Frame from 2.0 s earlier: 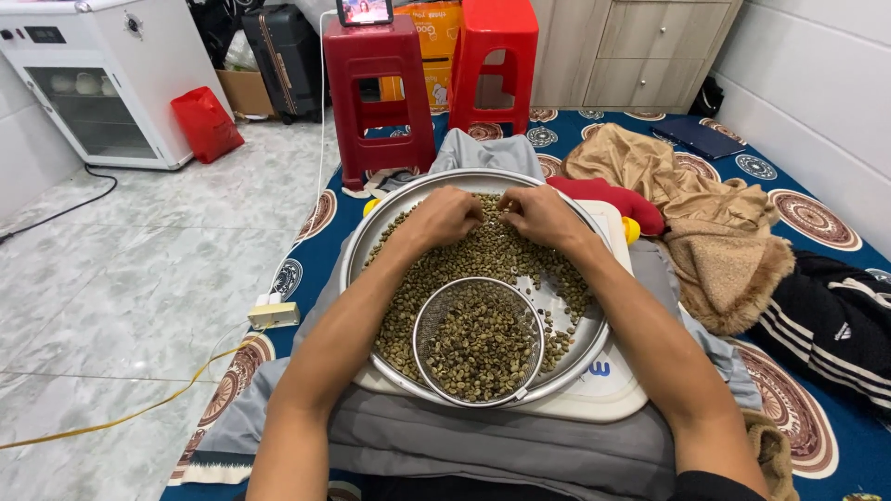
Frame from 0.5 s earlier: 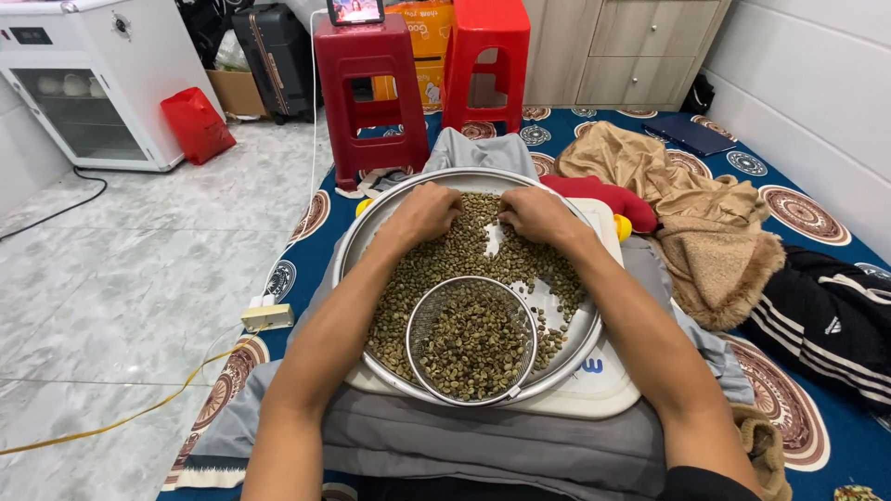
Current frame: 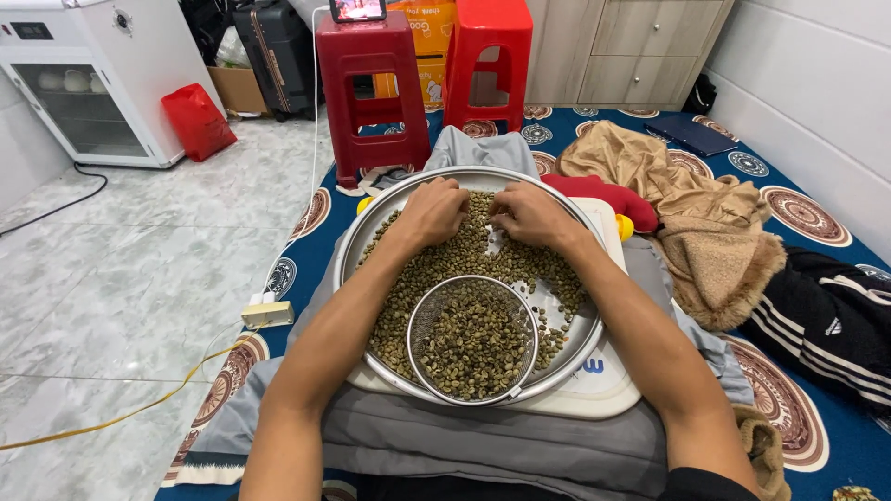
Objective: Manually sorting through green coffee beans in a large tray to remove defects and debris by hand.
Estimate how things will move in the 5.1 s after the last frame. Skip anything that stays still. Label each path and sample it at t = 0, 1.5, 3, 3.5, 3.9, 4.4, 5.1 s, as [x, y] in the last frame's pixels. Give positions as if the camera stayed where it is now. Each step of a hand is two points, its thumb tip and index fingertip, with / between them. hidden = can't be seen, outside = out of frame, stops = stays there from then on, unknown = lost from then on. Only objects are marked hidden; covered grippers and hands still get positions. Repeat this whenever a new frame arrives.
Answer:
left hand: [460, 215]/[458, 212] [493, 255]/[495, 254] [483, 238]/[487, 238] [463, 216]/[466, 214] [458, 216]/[459, 217] [453, 230]/[460, 231] [472, 227]/[471, 229]
right hand: [495, 218]/[493, 214] [488, 222]/[489, 219] [500, 223]/[506, 223] [481, 219]/[477, 221] [494, 224]/[492, 221] [471, 232]/[466, 230] [495, 235]/[492, 239]

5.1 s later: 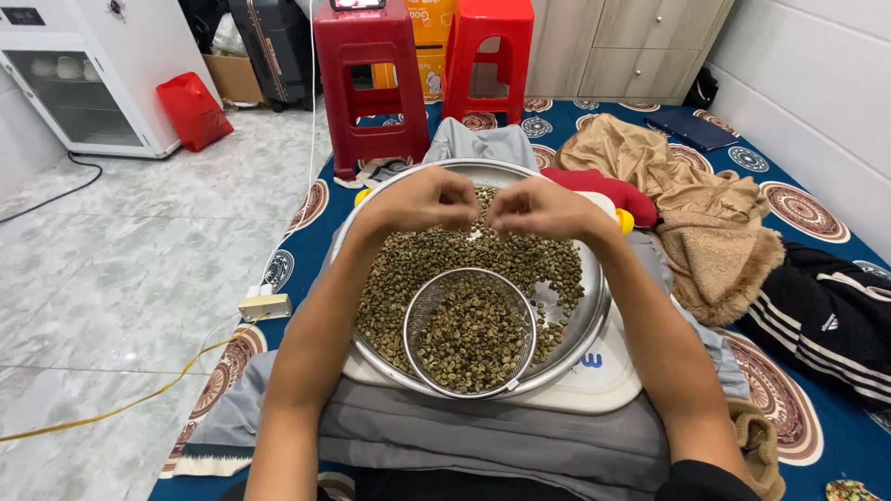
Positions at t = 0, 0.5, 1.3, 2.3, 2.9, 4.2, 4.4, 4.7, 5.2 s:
left hand: [473, 219]/[472, 221] [460, 231]/[464, 226] [462, 214]/[467, 213] [485, 263]/[495, 231] [465, 204]/[465, 201] [462, 205]/[460, 205] [462, 206]/[461, 208] [463, 208]/[460, 208] [466, 223]/[467, 224]
right hand: [496, 228]/[493, 232] [477, 221]/[475, 216] [491, 210]/[496, 208] [521, 273]/[505, 229] [497, 201]/[495, 193] [503, 213]/[507, 206] [501, 208]/[504, 205] [501, 211]/[507, 211] [507, 205]/[508, 203]

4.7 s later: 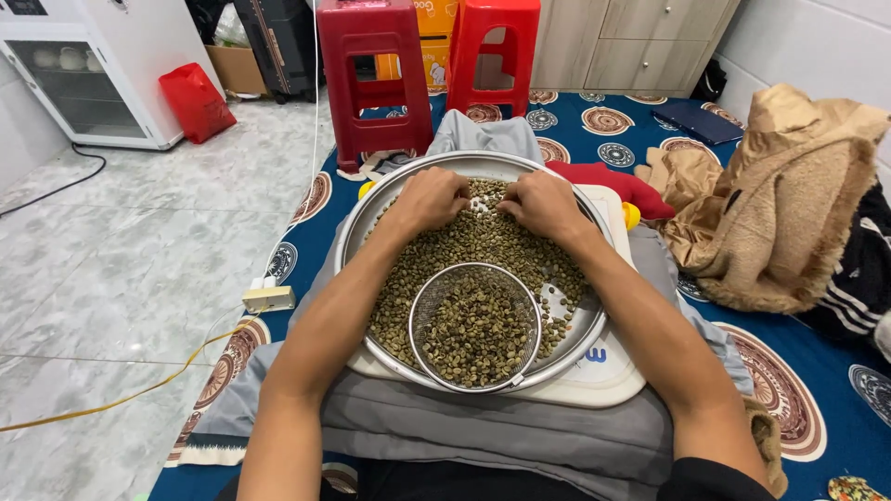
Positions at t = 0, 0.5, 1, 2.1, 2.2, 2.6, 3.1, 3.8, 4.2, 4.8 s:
left hand: [465, 203]/[462, 203] [468, 218]/[469, 220] [469, 250]/[470, 231] [494, 249]/[485, 251] [459, 217]/[446, 220] [490, 222]/[478, 217] [475, 201]/[470, 204] [450, 202]/[449, 201] [450, 196]/[448, 198] [440, 225]/[448, 220]
right hand: [504, 206]/[510, 205] [510, 200]/[511, 198] [501, 212]/[501, 210] [496, 219]/[495, 213] [492, 223]/[493, 211] [509, 217]/[508, 214] [504, 215]/[505, 215] [492, 208]/[492, 207] [480, 230]/[480, 227] [494, 212]/[495, 208]

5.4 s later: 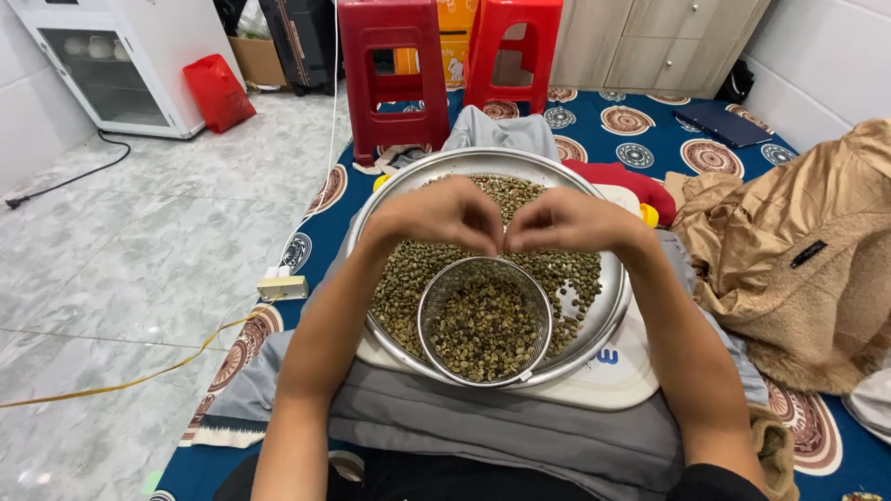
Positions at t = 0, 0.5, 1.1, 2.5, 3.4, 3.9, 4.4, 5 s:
left hand: [497, 253]/[500, 250] [470, 243]/[479, 220] [459, 199]/[468, 190] [474, 201]/[468, 203] [483, 202]/[476, 204] [474, 195]/[462, 198] [480, 208]/[485, 209] [466, 204]/[472, 204]
right hand: [514, 244]/[510, 254] [481, 244]/[484, 210] [503, 205]/[509, 203] [497, 210]/[495, 207] [502, 209]/[499, 206] [505, 205]/[502, 205] [487, 239]/[487, 229] [504, 206]/[500, 202]

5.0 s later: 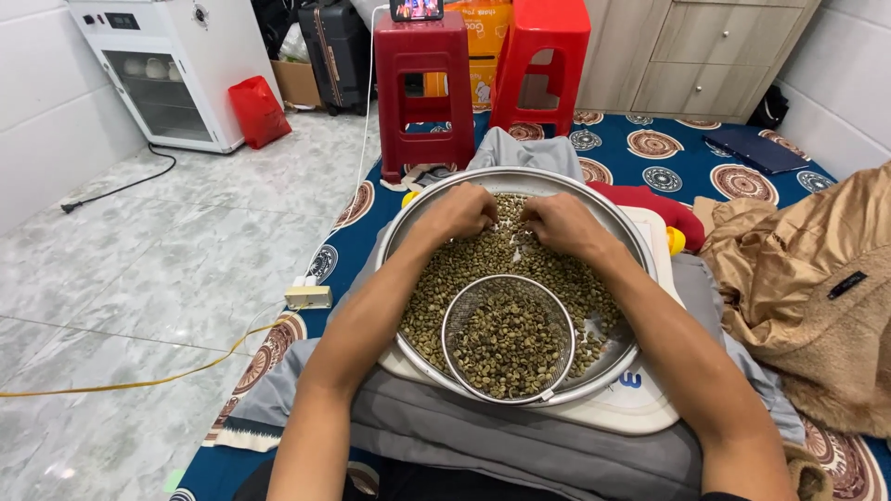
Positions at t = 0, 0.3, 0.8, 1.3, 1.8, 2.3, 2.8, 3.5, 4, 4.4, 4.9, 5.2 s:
left hand: [490, 222]/[496, 222] [489, 230]/[495, 226] [486, 227]/[493, 223] [521, 257]/[532, 255] [496, 197]/[502, 197] [496, 226]/[496, 223] [463, 211]/[460, 207] [484, 221]/[489, 218] [465, 240]/[464, 230] [496, 225]/[495, 225] [483, 209]/[481, 213] [482, 205]/[476, 211]
right hand: [528, 225]/[524, 221] [518, 229]/[512, 227] [521, 233]/[515, 233] [530, 225]/[524, 225] [535, 223]/[525, 218] [531, 221]/[523, 214] [536, 227]/[527, 225] [535, 222]/[524, 216] [506, 245]/[498, 239] [525, 241]/[523, 231] [528, 223]/[528, 227] [530, 221]/[528, 225]

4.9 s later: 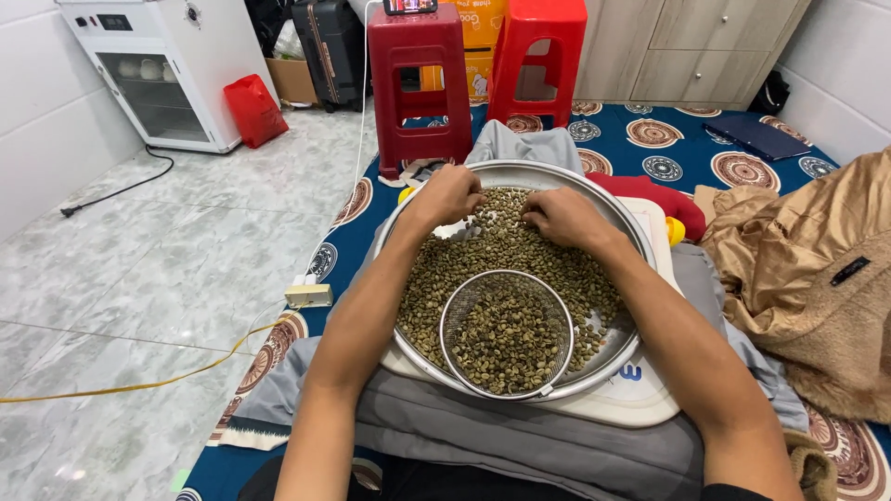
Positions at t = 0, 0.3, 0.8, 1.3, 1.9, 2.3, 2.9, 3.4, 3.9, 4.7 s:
left hand: [479, 202]/[477, 207] [478, 198]/[473, 204] [458, 201]/[461, 204] [443, 214]/[438, 201] [449, 226]/[449, 216] [463, 222]/[467, 223] [480, 225]/[487, 229] [466, 250]/[471, 244] [494, 220]/[499, 223] [491, 225]/[491, 223]
right hand: [525, 216]/[526, 219] [527, 213]/[526, 217] [534, 216]/[523, 209] [531, 219]/[526, 216] [530, 219]/[526, 217] [529, 219]/[529, 219] [519, 235]/[523, 234] stops

